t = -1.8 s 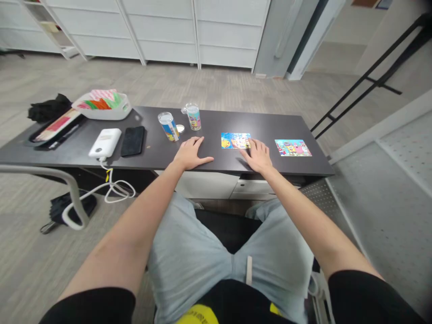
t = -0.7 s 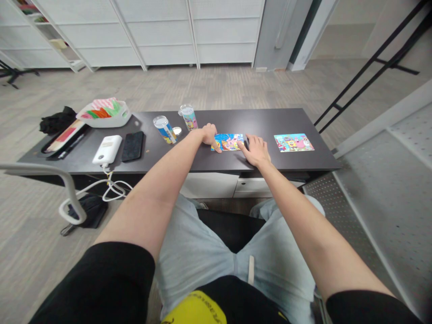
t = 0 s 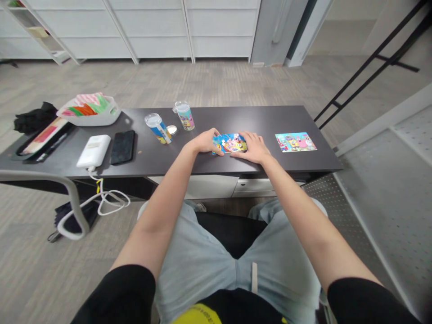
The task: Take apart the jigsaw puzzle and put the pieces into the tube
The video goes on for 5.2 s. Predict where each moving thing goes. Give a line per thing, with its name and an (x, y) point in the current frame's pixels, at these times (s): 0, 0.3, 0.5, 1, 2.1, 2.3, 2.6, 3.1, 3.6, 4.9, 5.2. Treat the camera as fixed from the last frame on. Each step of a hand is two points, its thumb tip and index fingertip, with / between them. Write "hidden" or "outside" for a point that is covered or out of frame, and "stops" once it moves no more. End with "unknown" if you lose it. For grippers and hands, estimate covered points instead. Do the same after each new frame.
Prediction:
blue cartoon jigsaw puzzle and its pieces: (229, 143) (227, 140) (228, 139) (230, 134) (235, 134) (234, 133) (231, 131) (229, 129) (229, 128) (229, 135) (228, 133)
left hand: (223, 155)/(221, 137) (226, 153)/(224, 140) (227, 150)/(226, 141) (226, 138)/(228, 135) (236, 151)/(232, 135) (231, 146)/(234, 136) (231, 140)/(233, 132) (233, 135)/(231, 136) (234, 134)/(229, 134) (228, 143)/(224, 142) (227, 138)/(225, 140)
right hand: (229, 155)/(234, 133) (229, 157)/(234, 134) (230, 159)/(235, 137) (229, 158)/(233, 135) (239, 153)/(240, 134) (238, 152)/(238, 131) (238, 145)/(237, 127) (232, 133)/(233, 126) (234, 128)/(239, 129) (241, 151)/(247, 144) (237, 147)/(245, 144)

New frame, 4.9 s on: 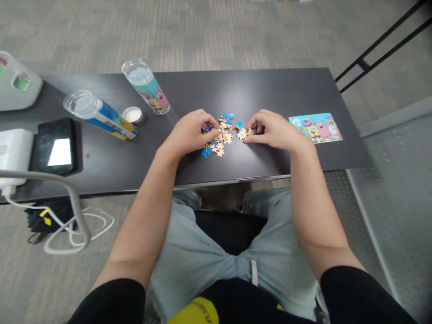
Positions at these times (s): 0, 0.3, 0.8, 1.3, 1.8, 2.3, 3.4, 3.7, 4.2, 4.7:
left hand: (221, 135)/(216, 132) (220, 128)/(218, 129) (215, 126)/(217, 124) (227, 126)/(219, 123) (230, 128)/(219, 124) (236, 134)/(224, 126) (226, 140)/(217, 132) (222, 130)/(214, 129) (219, 123)/(214, 121) (207, 146)/(197, 132)
right hand: (240, 145)/(247, 133) (235, 143)/(245, 135) (236, 133)/(241, 126) (229, 127)/(232, 120) (222, 128)/(231, 129) (227, 124)/(225, 114) (237, 147)/(243, 135) (232, 134)/(232, 125) (223, 135)/(217, 122) (228, 122)/(221, 118)

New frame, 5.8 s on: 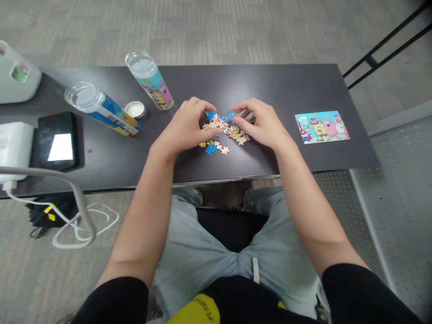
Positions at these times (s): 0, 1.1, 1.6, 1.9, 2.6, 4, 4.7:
blue cartoon jigsaw puzzle and its pieces: (223, 129) (224, 129) (222, 129) (221, 129) (218, 125) (213, 128) (212, 122)
left hand: (224, 133)/(215, 117) (222, 114)/(218, 114) (221, 113)/(216, 120) (219, 120)/(216, 120) (216, 112)/(216, 107) (196, 107)/(195, 109) (197, 113)/(196, 108)
right hand: (234, 122)/(231, 116) (239, 126)/(239, 121) (237, 135)/(235, 122) (224, 155)/(224, 108) (205, 139)/(215, 100) (206, 156)/(216, 108) (201, 129)/(210, 118)

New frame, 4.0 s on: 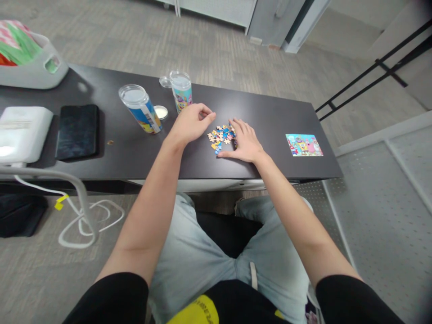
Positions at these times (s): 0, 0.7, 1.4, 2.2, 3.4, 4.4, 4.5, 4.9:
blue cartoon jigsaw puzzle and its pieces: (222, 137) (222, 132) (216, 131) (217, 131) (227, 136) (212, 134) stops
clear tube with blue label: (142, 110) (142, 110) (142, 110) (142, 101) (174, 86) (176, 90) stops
left hand: (214, 118)/(212, 119) (218, 121)/(215, 118) (133, 72)/(143, 72) (160, 106)/(138, 97) (192, 85)/(178, 83) (195, 93)/(175, 80) (195, 94)/(175, 79) (192, 99)/(175, 84)
right hand: (215, 160)/(225, 121) (211, 136)/(219, 129) (213, 135)/(223, 138) (215, 135)/(225, 140) (217, 155)/(233, 121) (201, 139)/(211, 135) stops

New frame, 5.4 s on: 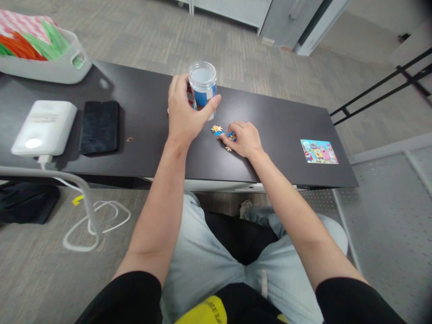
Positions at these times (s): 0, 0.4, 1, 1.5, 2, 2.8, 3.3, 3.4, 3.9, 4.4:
blue cartoon jigsaw puzzle and its pieces: (225, 135) (223, 135) (267, 101) (269, 102) (270, 98) (257, 106) (247, 137) (247, 137) (243, 139) (238, 140)
clear tube with blue label: (204, 90) (208, 92) (224, 109) (239, 118) (238, 117) (232, 120) (235, 115) (236, 107) (185, 84) (171, 86)
left hand: (221, 98)/(203, 83) (224, 99)/(206, 88) (236, 120)/(233, 96) (248, 125)/(250, 104) (249, 126)/(248, 107) (245, 128)/(242, 108) (248, 125)/(240, 103) (250, 117)/(237, 96) (195, 87)/(173, 71) (185, 84)/(161, 80)
right hand: (219, 136)/(225, 138) (219, 134)/(230, 138) (293, 60)/(275, 92) (317, 64)/(278, 90) (303, 60)/(270, 88) (308, 66)/(268, 86) (332, 66)/(280, 84) (330, 66)/(281, 82) (232, 152)/(237, 127) (231, 146)/(240, 141)

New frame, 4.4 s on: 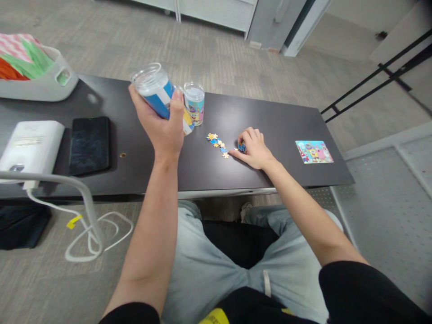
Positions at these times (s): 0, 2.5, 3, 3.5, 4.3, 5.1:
blue cartoon jigsaw puzzle and its pieces: (235, 147) (228, 148) (226, 147) (225, 145) (260, 118) (248, 143)
clear tube with blue label: (163, 100) (172, 101) (174, 103) (180, 104) (229, 135) (228, 135)
left hand: (178, 98)/(153, 94) (192, 95)/(156, 94) (190, 104)/(162, 92) (198, 105)/(179, 95) (241, 142)/(239, 126) (240, 142)/(241, 124)
right hand: (228, 153)/(237, 147) (238, 152)/(241, 161) (236, 147)/(239, 154) (223, 130)/(231, 138) (281, 83)/(257, 104) (302, 93)/(245, 90)

